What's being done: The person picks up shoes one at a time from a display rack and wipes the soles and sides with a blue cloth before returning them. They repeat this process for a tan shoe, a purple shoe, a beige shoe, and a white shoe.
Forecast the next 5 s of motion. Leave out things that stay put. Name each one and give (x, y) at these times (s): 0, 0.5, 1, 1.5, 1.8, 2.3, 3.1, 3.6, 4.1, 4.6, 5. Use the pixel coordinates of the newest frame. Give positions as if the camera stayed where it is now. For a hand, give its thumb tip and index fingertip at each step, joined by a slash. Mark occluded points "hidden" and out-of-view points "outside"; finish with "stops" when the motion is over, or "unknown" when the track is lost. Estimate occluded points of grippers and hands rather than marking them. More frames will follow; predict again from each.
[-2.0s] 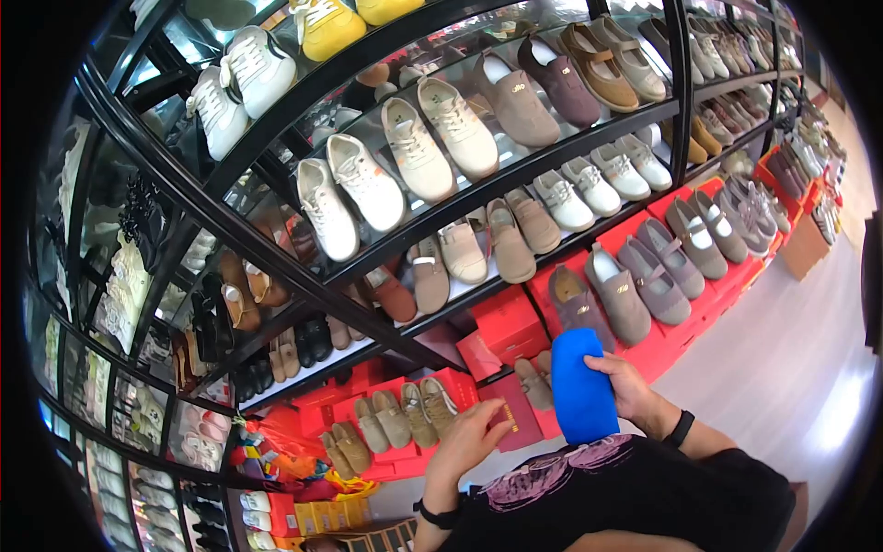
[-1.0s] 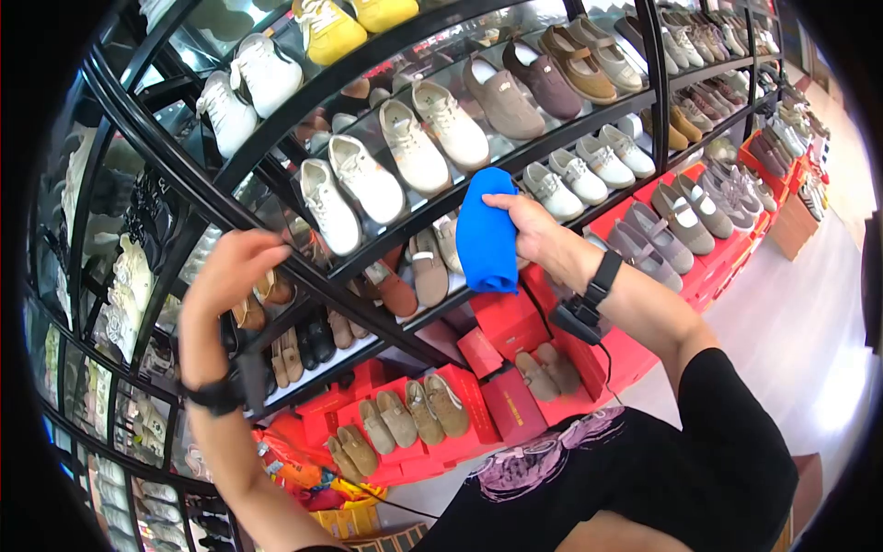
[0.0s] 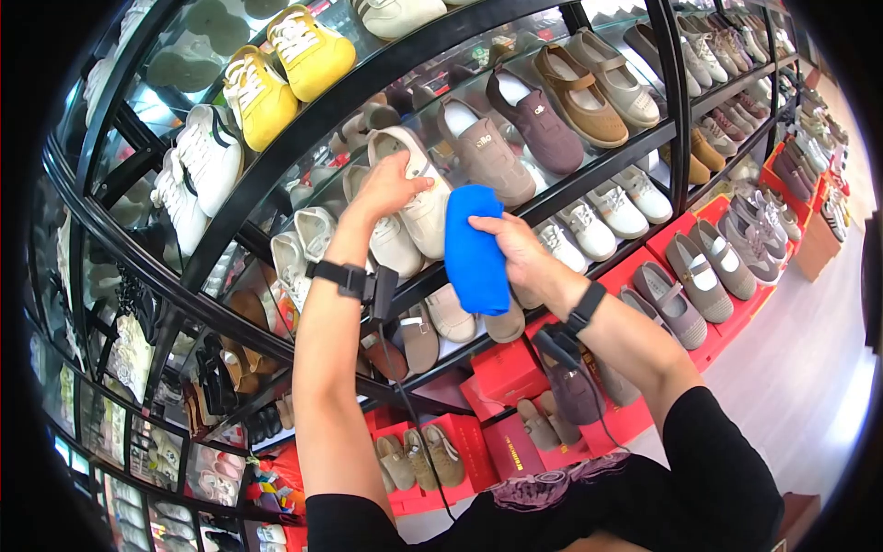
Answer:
blue cloth: (476, 250) (435, 270) (448, 413) (465, 421) (427, 455) (389, 434) (470, 488) (479, 483) (519, 440) (492, 324) (479, 255)
cream lace-up sneaker: (418, 193) (461, 368) (405, 370) (431, 415) (430, 390) (413, 419) (407, 428) (429, 450) (412, 395) (406, 237) (422, 186)
left hand: (428, 184)/(410, 174) (465, 371)/(445, 349) (410, 375)/(402, 354) (414, 410)/(419, 398) (388, 419)/(408, 408) (384, 438)/(400, 421) (372, 444)/(390, 423) (383, 469)/(405, 446) (386, 407)/(386, 390) (405, 224)/(389, 222) (429, 173)/(418, 164)
right hand: (473, 218)/(469, 213) (455, 284)/(441, 246) (479, 434)/(451, 403) (466, 430)/(440, 408) (442, 463)/(410, 453) (428, 452)/(383, 441) (474, 450)/(462, 442) (474, 450)/(473, 432) (525, 413)/(504, 395) (493, 292)/(482, 275) (477, 224)/(472, 215)

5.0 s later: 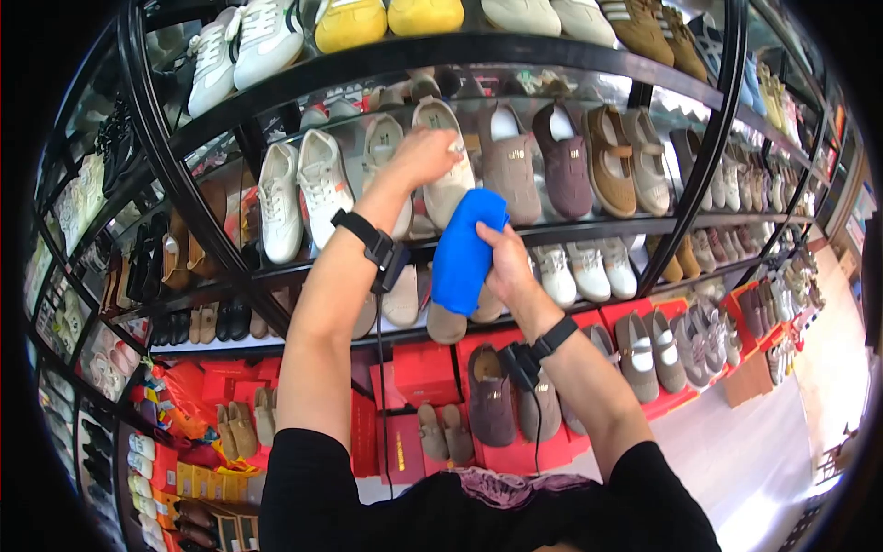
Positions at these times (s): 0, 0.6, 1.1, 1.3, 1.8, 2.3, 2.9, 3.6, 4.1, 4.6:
blue cloth: (466, 251) (510, 392) (454, 457) (395, 467) (382, 392) (384, 270) (395, 262) (414, 280) (360, 432) (373, 404)
cream lace-up sneaker: (385, 163) (385, 163) (385, 163) (385, 163) (385, 163) (385, 163) (383, 177) (399, 391) (319, 378) (348, 418)
left hand: (458, 157)/(451, 144) (456, 312)/(458, 286) (315, 434)/(311, 410) (231, 432)/(226, 408) (134, 329)/(130, 323) (366, 180)/(371, 143) (377, 196)/(380, 159) (380, 424)/(386, 385) (331, 410)/(313, 377) (337, 406)/(352, 400)
right hand: (478, 223)/(476, 212) (516, 368)/(505, 351) (462, 441)/(458, 428) (395, 450)/(393, 437) (380, 361)/(372, 354) (395, 240)/(385, 240) (413, 234)/(406, 229) (420, 317)/(423, 273) (381, 455)/(367, 421) (367, 413)/(351, 386)

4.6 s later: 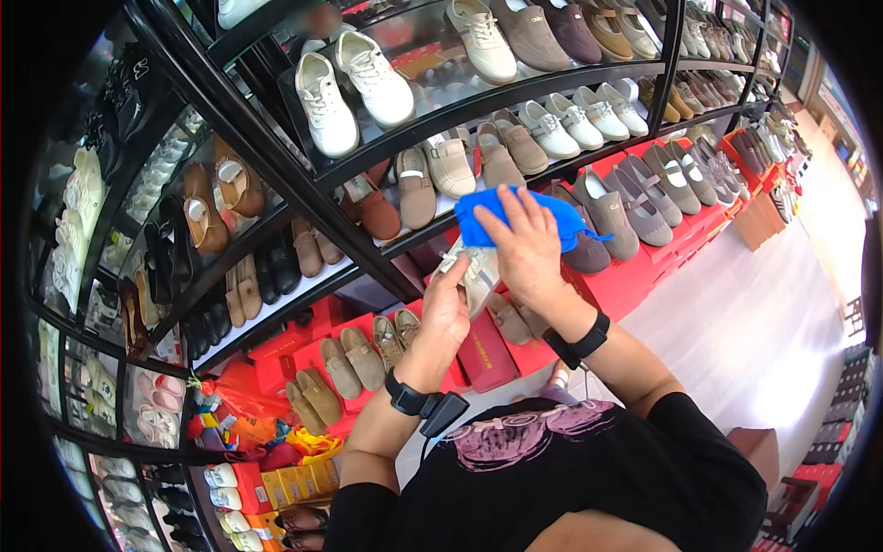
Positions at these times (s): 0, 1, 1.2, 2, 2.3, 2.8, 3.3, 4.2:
blue cloth: (510, 221) (492, 322) (507, 302) (564, 213) (540, 182) (483, 108) (482, 106) (557, 311)
cream lace-up sneaker: (476, 265) (437, 228) (426, 223) (440, 195) (436, 124) (432, 46) (433, 51) (436, 52)
left hand: (464, 252)/(472, 247) (404, 245)/(429, 221) (398, 246)/(416, 222) (425, 193)/(414, 186) (436, 122)/(415, 111) (452, 42)/(428, 34) (453, 50)/(436, 31) (494, 344)/(489, 340)
right hand: (504, 238)/(484, 210) (498, 274)/(480, 282) (510, 271)/(493, 275) (574, 178)/(547, 171) (547, 147)/(523, 141) (491, 80)/(482, 78) (486, 80)/(477, 78) (553, 307)/(542, 299)

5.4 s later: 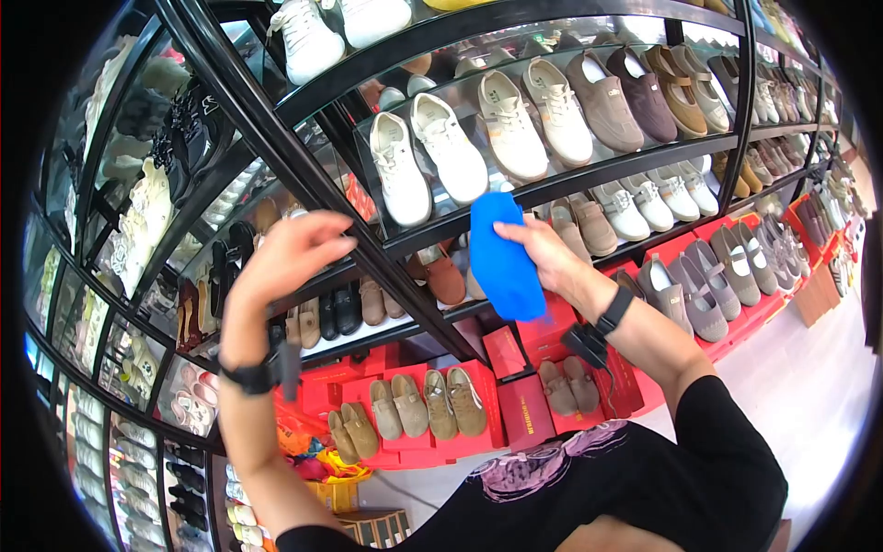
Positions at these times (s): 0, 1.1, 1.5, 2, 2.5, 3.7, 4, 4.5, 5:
blue cloth: (505, 257) (555, 214) (479, 310) (535, 341) (567, 335) (512, 394) (504, 400) (524, 390) (573, 370)
white lace-up sneaker: (448, 148) (485, 261) (482, 373) (474, 338) (539, 343) (457, 280) (479, 298) (501, 342) (484, 332)
left hand: (345, 247)/(343, 226) (483, 264)/(470, 243) (478, 364)/(469, 349) (458, 326)/(453, 320) (505, 336)/(528, 328) (419, 298)/(438, 280) (440, 312)/(465, 289) (465, 347)/(482, 318) (477, 331)/(480, 307)
right hand: (497, 226)/(490, 223) (555, 189)/(543, 174) (497, 328)/(483, 294) (548, 372)/(544, 329) (557, 349)/(547, 320) (510, 376)/(506, 354) (504, 353)/(486, 355) (523, 339)/(516, 329) (573, 340)/(549, 330)

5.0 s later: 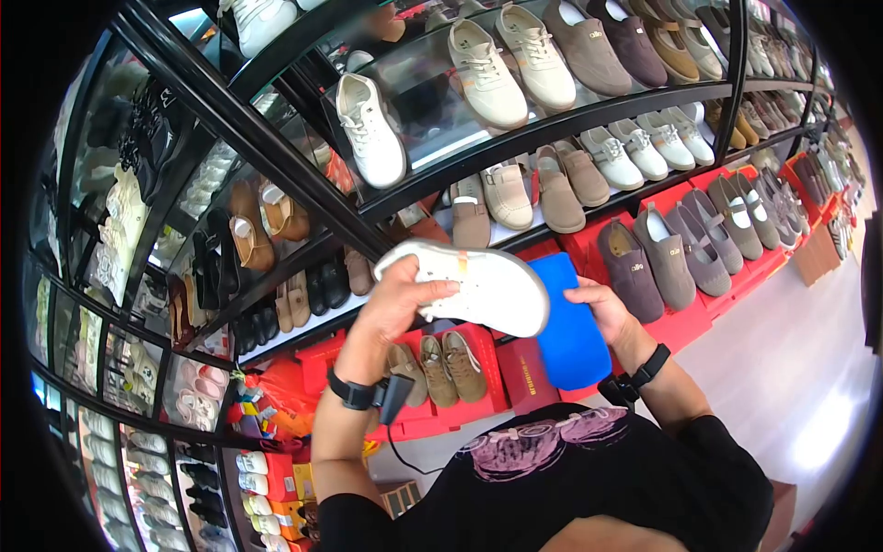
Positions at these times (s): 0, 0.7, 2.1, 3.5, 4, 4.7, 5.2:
blue cloth: (568, 324) (466, 184) (463, 185) (416, 181) (443, 141) (471, 241) (436, 342)
white lace-up sneaker: (466, 287) (413, 96) (417, 90) (425, 91) stops
white lace-up sneaker: (370, 130) (370, 130) (370, 130) (361, 108) (454, 264) (427, 295) (431, 266)
left hand: (458, 287)/(461, 260) (419, 89)/(408, 66) (434, 124)/(410, 111) (372, 118)/(358, 105) (449, 269)/(434, 246) (407, 288)/(416, 283) (368, 300)/(416, 282)
right hand: (566, 292)/(539, 281) (470, 151)/(459, 145) (452, 159)/(451, 148) (415, 147)/(407, 142) (450, 146)/(440, 108) (475, 269)/(465, 230) (453, 351)/(426, 332)

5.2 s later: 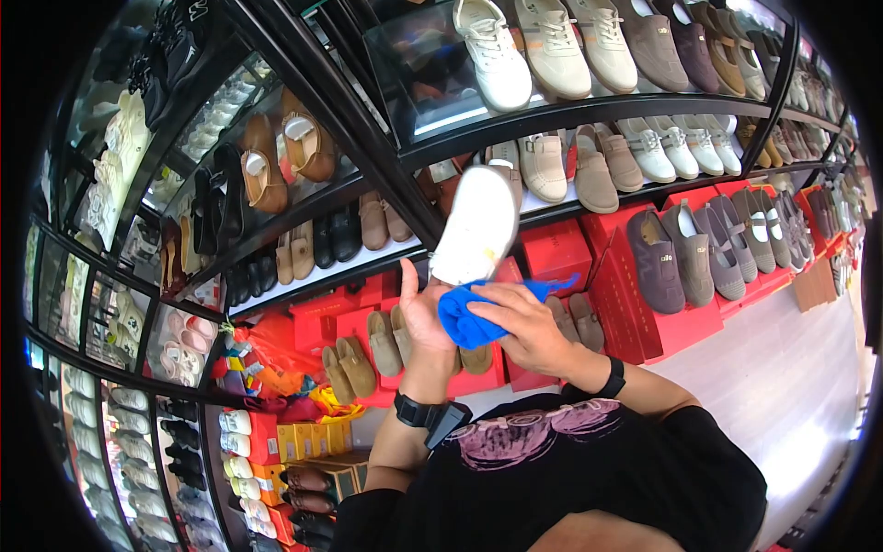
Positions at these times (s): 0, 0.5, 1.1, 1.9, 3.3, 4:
blue cloth: (480, 313) (477, 269) (492, 340) (545, 348) (463, 150) (609, 336)
white lace-up sneaker: (475, 230) (445, 209) (449, 238) (512, 300) (421, 62) (425, 67)
left hand: (403, 259)/(457, 245) (406, 255)/(434, 230) (410, 259)/(437, 234) (479, 294)/(483, 268) (432, 58)/(426, 38) (508, 276)/(509, 260)
right hand: (495, 324)/(474, 301) (502, 288)/(481, 258) (493, 287)/(472, 291) (521, 280)/(509, 270) (454, 113)/(446, 113) (607, 328)/(592, 318)

